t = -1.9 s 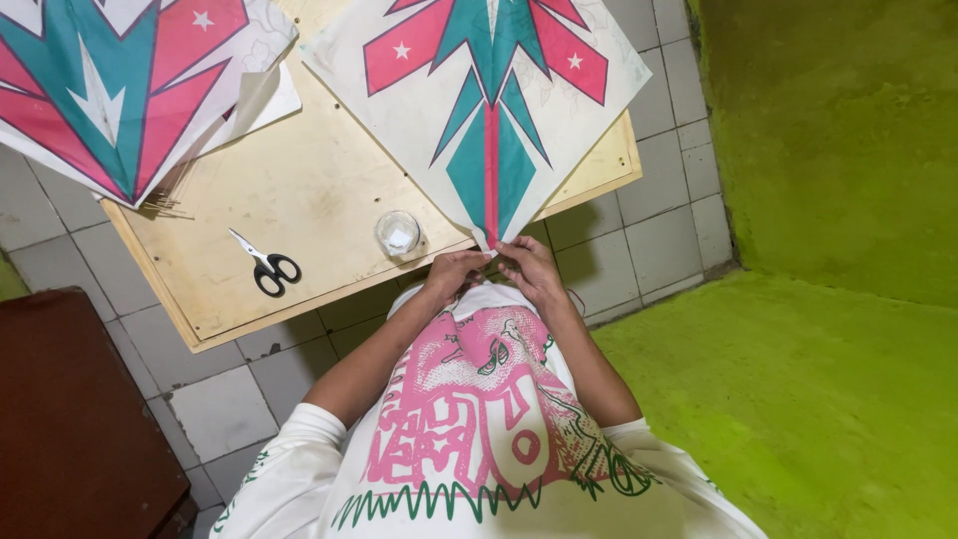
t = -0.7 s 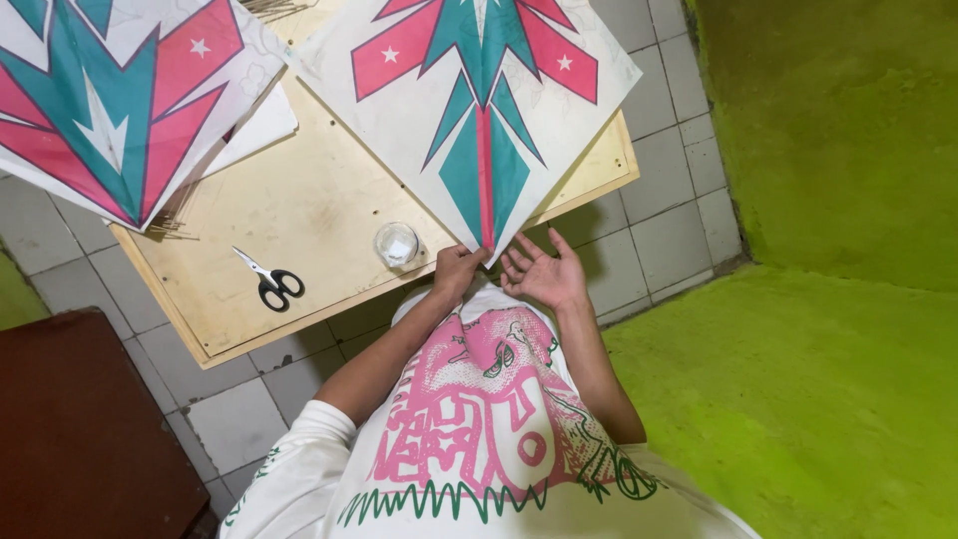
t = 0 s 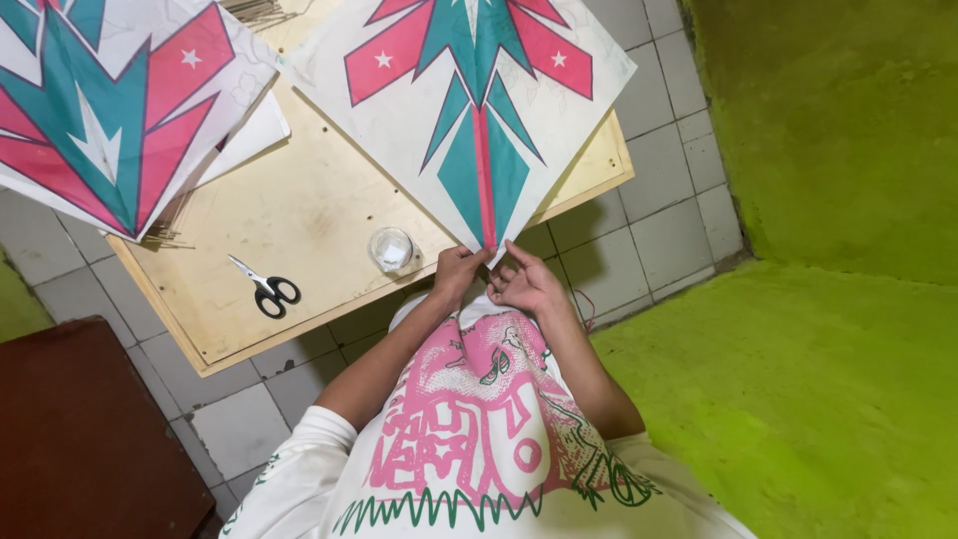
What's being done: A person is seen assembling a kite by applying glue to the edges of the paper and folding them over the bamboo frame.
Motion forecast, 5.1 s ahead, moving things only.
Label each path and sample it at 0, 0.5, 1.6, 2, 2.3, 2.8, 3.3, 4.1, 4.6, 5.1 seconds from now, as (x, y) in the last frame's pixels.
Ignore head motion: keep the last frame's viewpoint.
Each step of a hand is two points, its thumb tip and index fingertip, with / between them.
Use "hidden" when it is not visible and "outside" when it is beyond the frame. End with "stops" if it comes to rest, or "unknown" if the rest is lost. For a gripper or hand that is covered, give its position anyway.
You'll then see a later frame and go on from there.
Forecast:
white paper kite with teal and pink pattern: (477, 78) (474, 77) (477, 90) (478, 87) (473, 85) (478, 81) (481, 69) (491, 63) (482, 66) (480, 73)
left hand: (493, 251)/(480, 264) (490, 248)/(475, 262) (496, 260)/(479, 270) (486, 257)/(477, 262) (478, 262)/(460, 248) (495, 230)/(471, 192) (509, 231)/(479, 186) (499, 264)/(500, 206) (489, 254)/(491, 212) (481, 250)/(493, 215)
right hand: (506, 241)/(502, 250) (520, 230)/(503, 251) (500, 227)/(507, 205) (485, 233)/(490, 200) (460, 225)/(460, 189) (473, 193)/(462, 165) (484, 195)/(463, 150) (498, 203)/(478, 162) (493, 206)/(469, 172) (496, 216)/(475, 172)

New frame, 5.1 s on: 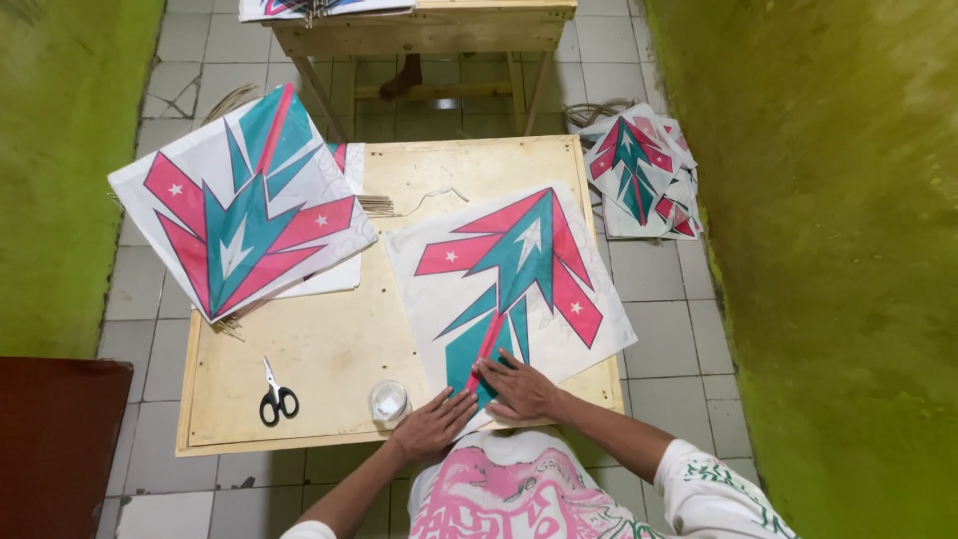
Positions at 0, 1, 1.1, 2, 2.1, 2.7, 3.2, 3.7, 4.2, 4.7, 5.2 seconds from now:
white paper kite with teal and pink pattern: (506, 295) (510, 297) (508, 296) (507, 294) (508, 295) (508, 296) (508, 295) (511, 286) (517, 279) stops
left hand: (462, 434)/(480, 406) (456, 453)/(472, 414) (452, 458)/(471, 420) (445, 461)/(461, 424) (443, 463)/(458, 423) (442, 460)/(442, 423) (452, 463)/(447, 418) (427, 435)/(446, 406) (448, 436)/(457, 402) (424, 436)/(466, 408) (443, 441)/(466, 408)
right hand: (484, 408)/(477, 365) (481, 425)/(467, 382) (481, 428)/(465, 384) (472, 435)/(452, 397) (471, 433)/(451, 399) (455, 436)/(438, 412) (454, 429)/(438, 401) (462, 415)/(452, 400) (462, 411)/(457, 392) (473, 421)/(459, 381) (474, 419)/(463, 374)

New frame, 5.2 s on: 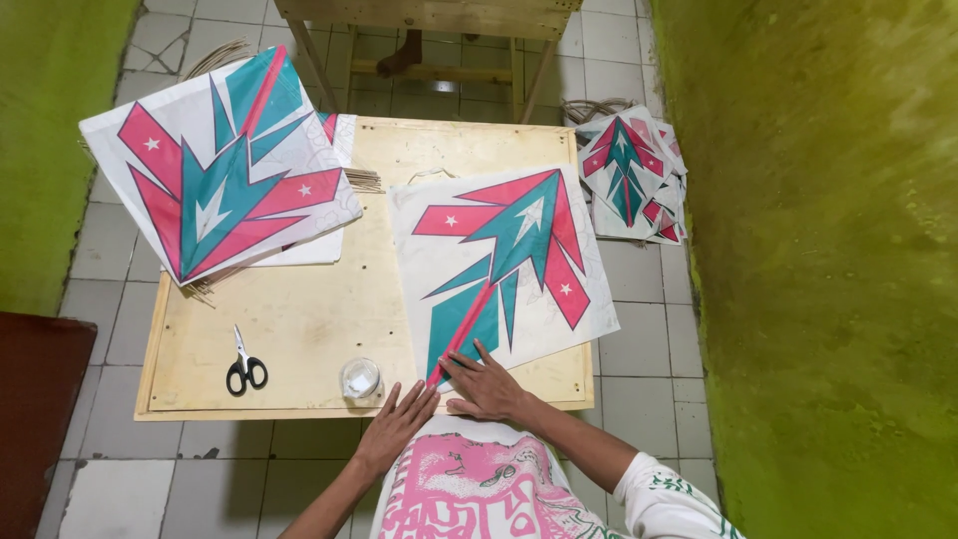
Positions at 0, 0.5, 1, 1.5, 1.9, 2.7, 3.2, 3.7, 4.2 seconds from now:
left hand: (415, 426)/(440, 395) (419, 425)/(442, 395) (421, 428)/(441, 394) (415, 418)/(441, 392) (402, 409)/(443, 393) (409, 406)/(441, 392) (425, 413)/(442, 391) (408, 416)/(442, 392) (458, 415)/(455, 377)

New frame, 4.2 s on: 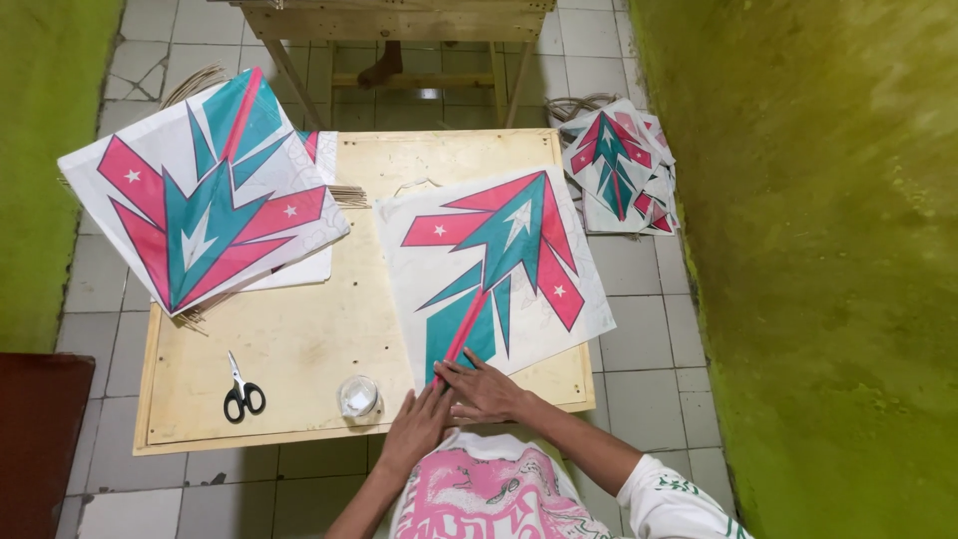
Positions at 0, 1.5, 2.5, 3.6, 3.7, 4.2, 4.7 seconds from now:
left hand: (457, 427)/(451, 389) (473, 419)/(451, 376) (469, 398)/(462, 356) (476, 382)/(466, 336) stops
right hand: (448, 412)/(433, 366) (450, 379)/(446, 343) (459, 366)/(457, 333) (460, 357)/(459, 321) stops

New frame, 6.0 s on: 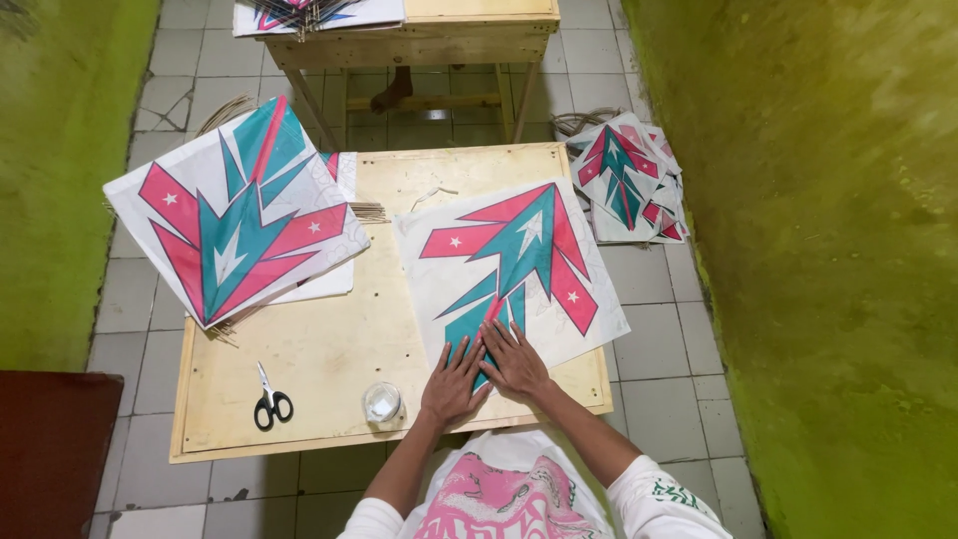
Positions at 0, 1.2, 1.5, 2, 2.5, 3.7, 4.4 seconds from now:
left hand: (496, 386)/(487, 347) (520, 374)/(496, 341) (526, 368)/(495, 343) (529, 379)/(503, 357) (530, 368)/(504, 340) (524, 343)/(510, 310) (529, 340)/(512, 308)
right hand: (477, 364)/(478, 328) (492, 355)/(486, 321) (497, 350)/(488, 318) (496, 350)/(486, 318) (498, 345)/(486, 313) (498, 330)/(496, 296) (606, 294)/(620, 275)

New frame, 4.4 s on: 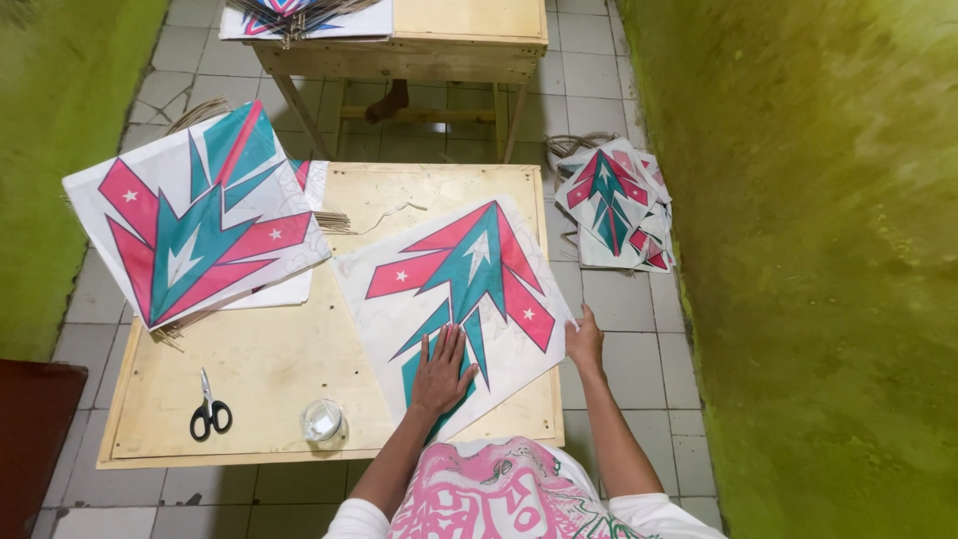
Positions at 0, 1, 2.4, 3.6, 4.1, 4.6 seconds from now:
white paper kite with teal and pink pattern: (463, 304) (490, 324) stops
left hand: (480, 365)/(467, 331) (500, 371)/(486, 339) (479, 371)/(468, 336) (489, 373)/(469, 336) stops
right hand: (568, 322)/(585, 304) (553, 417)/(569, 387) (465, 364)/(471, 328) (476, 349)/(485, 313) (487, 336)/(497, 303) (515, 325)/(533, 297)

